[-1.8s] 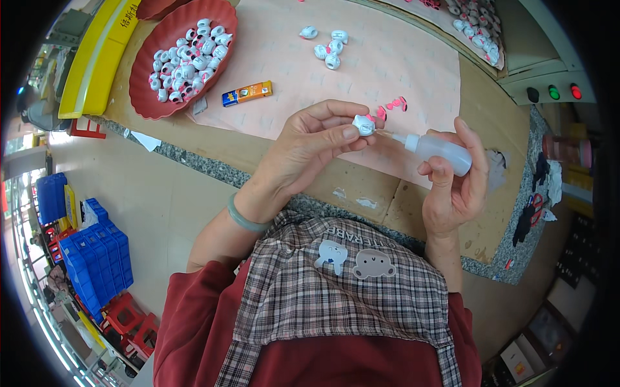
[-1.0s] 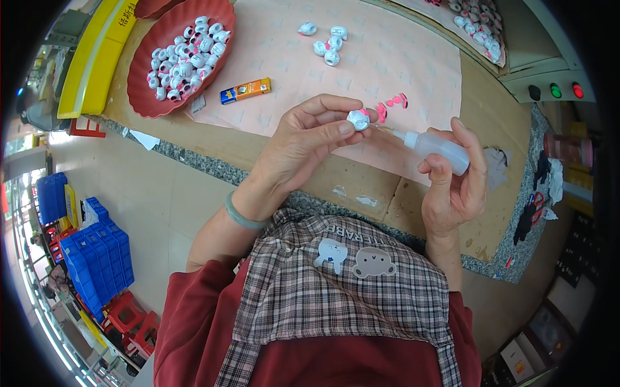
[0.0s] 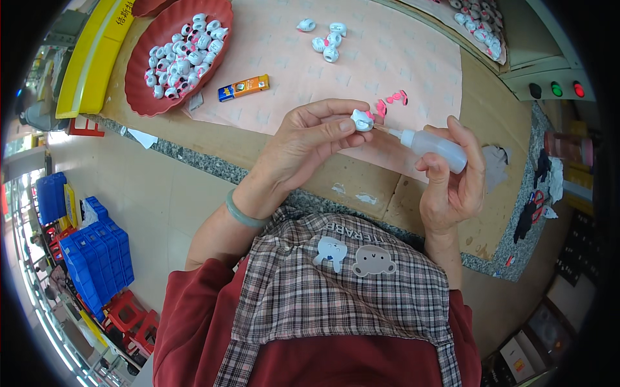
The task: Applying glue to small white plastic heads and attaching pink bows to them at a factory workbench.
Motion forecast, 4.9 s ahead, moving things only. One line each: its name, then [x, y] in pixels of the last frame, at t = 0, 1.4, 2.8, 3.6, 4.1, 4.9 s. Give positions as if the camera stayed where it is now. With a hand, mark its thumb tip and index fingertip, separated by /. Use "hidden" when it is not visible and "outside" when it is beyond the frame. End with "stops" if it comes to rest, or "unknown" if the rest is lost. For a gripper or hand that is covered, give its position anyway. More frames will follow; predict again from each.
translucent glue bottle: [433, 149] [437, 152] [433, 123] [401, 112] [430, 128] [416, 143]
white plastic cat head: [362, 120] [354, 114] [339, 112] [314, 102] [353, 123] [368, 139]
pink and black plastic insert: [382, 107] [382, 107] [382, 107] [378, 107] [388, 123] [370, 146]
small pink bow: hidden hidden [380, 114] [368, 98] [358, 78] [358, 78]
left hand: [349, 118]/[366, 105] [335, 113]/[360, 98] [321, 111]/[343, 98] [297, 103]/[319, 88] [337, 122]/[353, 106] [361, 147]/[368, 123]
right hand: [426, 152]/[449, 121] [439, 153]/[457, 122] [423, 125]/[433, 115] [398, 114]/[390, 104] [399, 130]/[401, 124] [381, 149]/[387, 143]

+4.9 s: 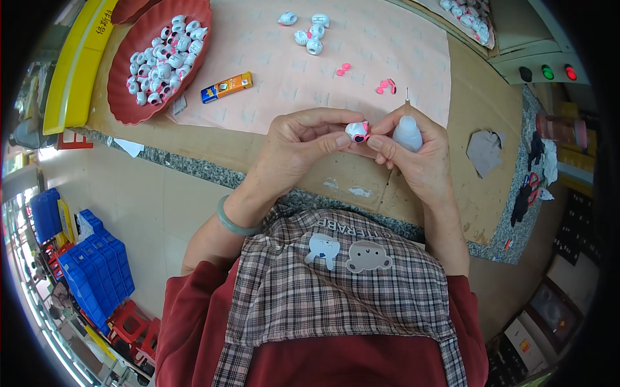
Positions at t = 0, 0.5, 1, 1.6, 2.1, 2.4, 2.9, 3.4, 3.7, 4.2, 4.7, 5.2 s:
translucent glue bottle: [408, 133] [398, 135] [385, 140] [382, 134] [398, 124] [398, 126] [397, 134] [409, 129] [407, 126] [410, 126] [405, 127] [449, 128]
white plastic cat head: [357, 131] [355, 131] [350, 126] [347, 121] [351, 124] [357, 123] [365, 122] [231, 65] [196, 32] hidden hidden hidden
white plastic cat head: [314, 46] [314, 46] [314, 46] [314, 46] [314, 46] [314, 46] [314, 46] [314, 46] [314, 46] [323, 53] [322, 77] [355, 103]
pink and black plastic insert: [360, 138] [358, 138] hidden hidden [353, 128] [360, 128] hidden hidden hidden hidden hidden hidden
left hand: [351, 140]/[357, 115] [353, 140]/[359, 119] [346, 132]/[350, 114] [347, 128]/[347, 113] [337, 122]/[354, 111] [342, 121]/[358, 109] [358, 127]/[364, 112] [229, 74]/[228, 54] [201, 55]/[201, 35] [322, 59]/[325, 46] [325, 83]/[325, 68] [340, 104]/[353, 86]
right hand: [372, 140]/[378, 134] [366, 136]/[376, 122] [356, 133]/[366, 123] [358, 126]/[364, 117] [371, 125]/[366, 120] [371, 126]/[367, 119] [372, 124]/[376, 123] [397, 116]/[385, 114] [391, 114]/[380, 112] [391, 117]/[383, 116] [400, 120]/[401, 98] [443, 124]/[454, 98]

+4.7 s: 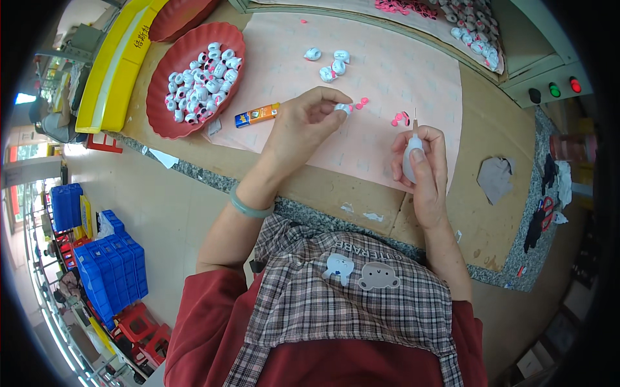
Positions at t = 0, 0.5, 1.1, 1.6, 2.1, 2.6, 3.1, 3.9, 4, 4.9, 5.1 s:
translucent glue bottle: [414, 157] [452, 156] [445, 166] [444, 164] [443, 163] [442, 162] [436, 162] [446, 165] [445, 164] [439, 163] [438, 163]
white plastic cat head: [342, 110] [368, 136] [373, 143] [373, 143] [368, 139] [370, 141] [371, 142] [368, 145] [369, 145] [364, 139] [366, 141]
left hand: [344, 117]/[345, 103] [355, 137]/[366, 120] [362, 146]/[370, 129] [364, 146]/[371, 130] [360, 143]/[365, 127] unknown
right hand: [409, 150]/[411, 130] [446, 153]/[457, 127] [449, 171]/[463, 135] [446, 168]/[458, 135] unknown

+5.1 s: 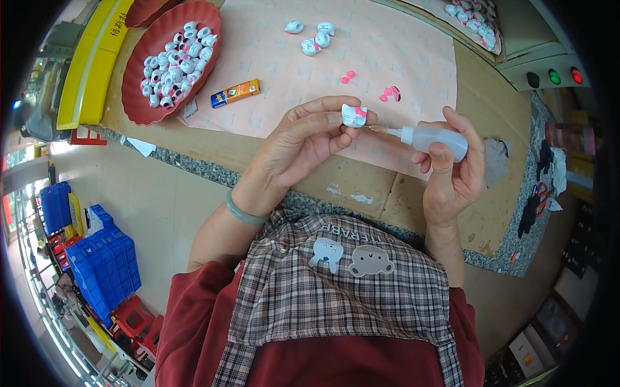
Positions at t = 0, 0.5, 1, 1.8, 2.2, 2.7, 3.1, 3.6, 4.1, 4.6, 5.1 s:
translucent glue bottle: [435, 141] [445, 137] [448, 118] [418, 95] [431, 124] [413, 144] [409, 142] [401, 148] [391, 141] [399, 137] [392, 162]
white plastic cat head: [354, 116] [353, 119] [338, 116] [331, 117] [348, 127] [361, 137] [362, 136] [360, 136] [356, 128] [355, 134] [351, 151]
pink and black plastic insert: [396, 93] [396, 93] [396, 93] [397, 95] [388, 123] [360, 146] [363, 144] [361, 144] [359, 144] [356, 144] hidden
left hand: [335, 112]/[357, 99] [336, 116]/[359, 106] [322, 117]/[343, 101] [313, 116]/[335, 101] [334, 126]/[349, 110] [351, 142]/[361, 124] [360, 146]/[367, 126] [361, 146]/[365, 124] [356, 135]/[360, 121] [346, 139]/[357, 120] [340, 162]/[348, 149]
right hand: [439, 143]/[449, 108] [448, 136]/[457, 106] [426, 109]/[433, 101] [414, 100]/[408, 91] [400, 128]/[402, 124] [377, 148]/[380, 140] [376, 143]/[382, 134] [370, 144]/[382, 130] [365, 138]/[373, 126] [369, 137]/[371, 127] [369, 150]/[370, 144]

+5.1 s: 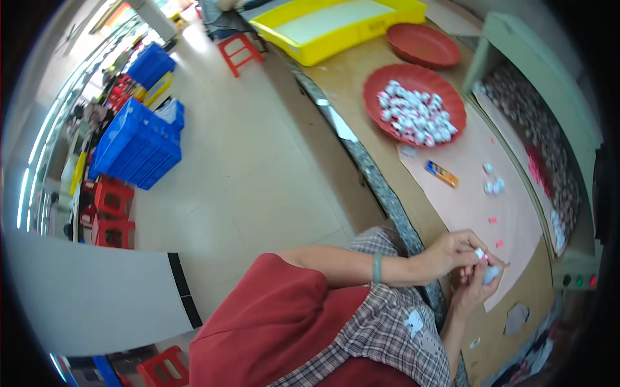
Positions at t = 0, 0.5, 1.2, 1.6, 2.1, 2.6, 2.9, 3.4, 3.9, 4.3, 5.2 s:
translucent glue bottle: [491, 274] [493, 267] [489, 266] [489, 266] [495, 265] [500, 268] [507, 278] [517, 284] [514, 283] [505, 278] [518, 275]
white plastic cat head: [480, 254] [479, 248] [475, 248] [476, 249] [483, 247] [488, 250] [492, 251] [438, 115] hidden hidden hidden
white plastic cat head: [489, 188] [489, 188] [489, 188] [489, 188] [489, 188] [489, 188] [489, 188] [489, 188] [489, 182] [486, 200] [488, 242]
left hand: [478, 256]/[483, 252] [478, 252]/[482, 246] [472, 255]/[475, 248] [474, 254]/[476, 250] [481, 251]/[483, 246] [486, 252]/[489, 248] [487, 252]/[493, 246] [434, 122]/[445, 109] [484, 184]/[490, 181] [486, 206]/[493, 197] [485, 243]/[490, 235]
right hand: [487, 260]/[486, 258] [487, 253]/[487, 246] [483, 255]/[480, 248] [482, 251]/[480, 246] [489, 253]/[486, 250] [497, 254]/[491, 250] [504, 266]/[499, 258] [513, 270]/[512, 266] [511, 268]/[509, 266] [511, 270]/[511, 263] [517, 274]/[532, 262]

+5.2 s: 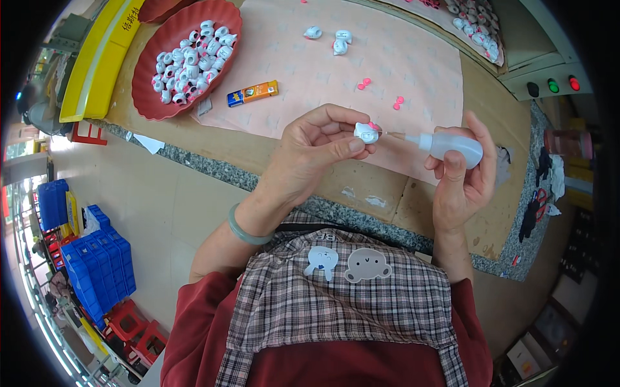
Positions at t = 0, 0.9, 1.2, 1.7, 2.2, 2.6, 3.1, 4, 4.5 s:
translucent glue bottle: [451, 148] [441, 161] [440, 159] [440, 159] [435, 159] [433, 158] [444, 160] [438, 159] [433, 158]
right hand: [448, 150]/[466, 114] [439, 163]/[459, 127] [439, 163]/[459, 127] [439, 162]/[458, 126] [434, 161]/[450, 129] [431, 159]/[447, 126] [442, 164]/[461, 129] [436, 160]/[455, 129] [434, 159]/[449, 127]

